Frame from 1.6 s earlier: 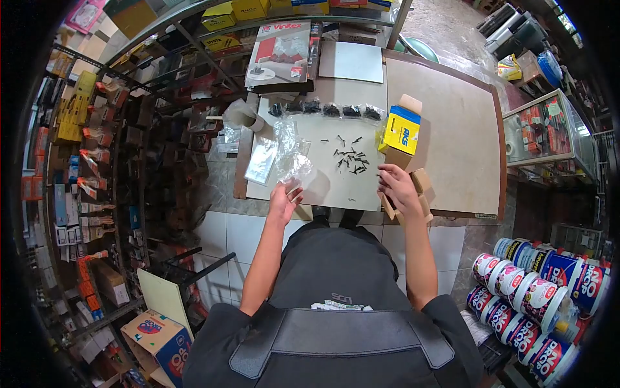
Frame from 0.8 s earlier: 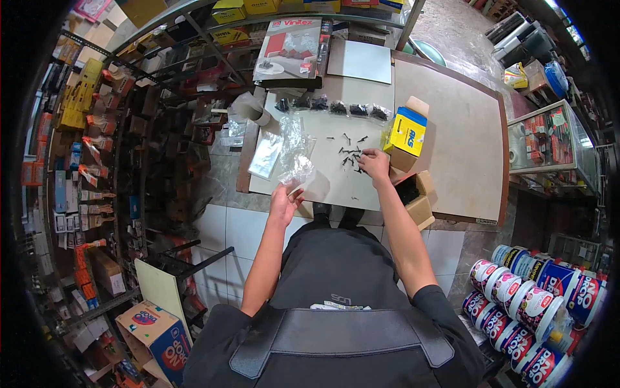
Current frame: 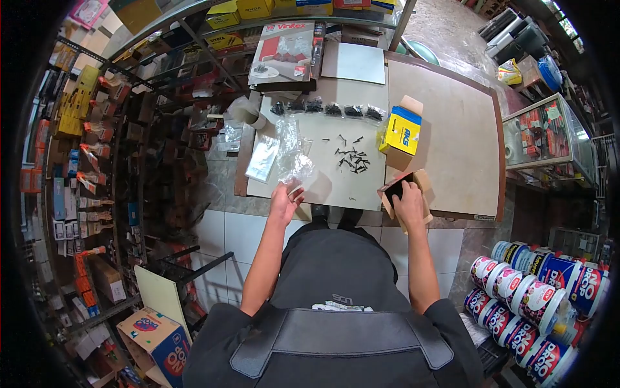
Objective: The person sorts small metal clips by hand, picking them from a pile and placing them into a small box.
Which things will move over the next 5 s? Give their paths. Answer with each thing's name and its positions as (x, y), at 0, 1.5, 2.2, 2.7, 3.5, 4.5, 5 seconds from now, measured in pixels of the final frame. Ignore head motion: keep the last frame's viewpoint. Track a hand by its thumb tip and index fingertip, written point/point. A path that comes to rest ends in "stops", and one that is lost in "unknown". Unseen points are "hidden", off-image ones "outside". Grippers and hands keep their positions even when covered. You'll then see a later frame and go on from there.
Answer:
small clear plastic bag: (298, 173) (296, 173) (297, 174) (292, 179) (298, 162) (317, 159) (314, 162)
pinch of small black metal fasteners: hidden (396, 190) (366, 169) hidden hidden hidden hidden
left hand: (287, 184)/(293, 178) (287, 183)/(291, 178) (287, 184)/(290, 179) (283, 190)/(287, 183) (291, 175)/(294, 171) (308, 170)/(310, 166) (307, 174)/(309, 170)
right hand: (395, 194)/(403, 182) (396, 190)/(400, 187) (367, 165)/(365, 166) (372, 161)/(367, 158) (399, 192)/(405, 183) (403, 189)/(405, 184) (406, 191)/(406, 191)

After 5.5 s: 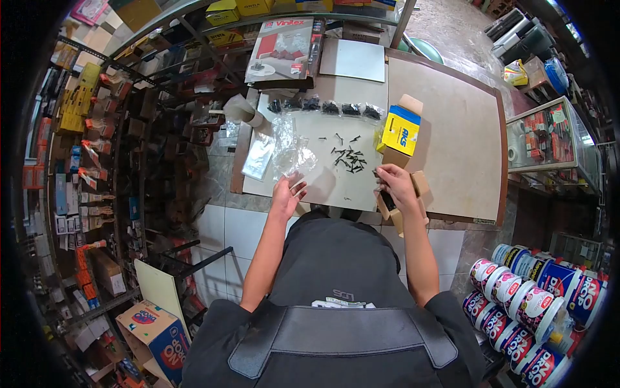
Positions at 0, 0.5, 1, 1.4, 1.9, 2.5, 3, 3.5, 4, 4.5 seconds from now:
small clear plastic bag: (300, 164) (288, 173) (287, 173) (288, 177) (288, 178) (291, 174) (288, 175) (291, 172) (293, 170) (297, 169)
pinch of small black metal fasteners: hidden hidden hidden hidden (393, 193) (400, 187) (352, 158) hidden hidden hidden
left hand: (287, 175)/(296, 172) (278, 184)/(282, 179) (275, 183)/(282, 179) (278, 187)/(283, 182) (278, 188)/(283, 183) (281, 184)/(286, 179) (278, 184)/(282, 179) (282, 183)/(287, 178) (284, 180)/(288, 175) (287, 179)/(291, 175)
right hand: (379, 169)/(377, 171) (368, 158)/(363, 154) (387, 199)/(392, 188) (388, 200)/(395, 190) (395, 196)/(396, 190) (404, 184)/(404, 179) (356, 157)/(352, 154) (390, 167)/(384, 165) (388, 199)/(398, 188) (391, 196)/(397, 188)

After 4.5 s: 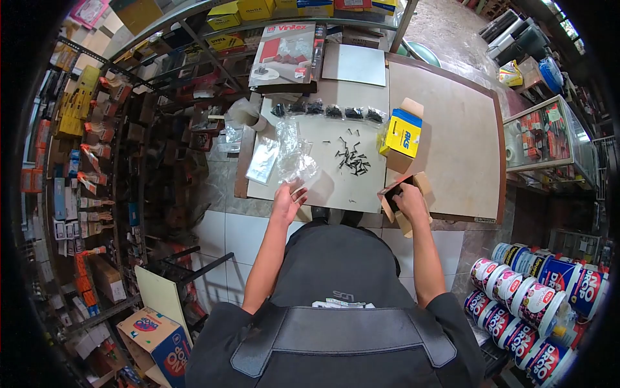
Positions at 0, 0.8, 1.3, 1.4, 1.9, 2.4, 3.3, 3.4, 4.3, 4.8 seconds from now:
small clear plastic bag: (302, 173) (301, 173) (294, 177) (294, 178) (298, 176) (297, 178) (300, 178) (301, 178) (298, 179) (295, 184)
pinch of small black metal fasteners: hidden (396, 176) (360, 160) hidden hidden hidden hidden hidden hidden hidden
pinch of small black metal fasteners: hidden hidden hidden hidden hidden hidden (404, 192) (407, 189) (377, 178) (359, 159)
left hand: (293, 182)/(296, 178) (290, 183)/(295, 178) (281, 186)/(288, 182) (281, 187)/(288, 183) (286, 185)/(290, 180) (286, 189)/(290, 182) (288, 187)/(293, 182) (289, 187)/(293, 182) (288, 189)/(292, 184) (285, 192)/(291, 188)
right hand: (395, 198)/(401, 189) (398, 171)/(394, 174) (367, 157)/(363, 153) (374, 161)/(369, 157) (392, 196)/(401, 187) (396, 201)/(403, 190) (403, 193)/(404, 189) (404, 193)/(404, 189) (379, 179)/(378, 176) (362, 162)/(361, 156)

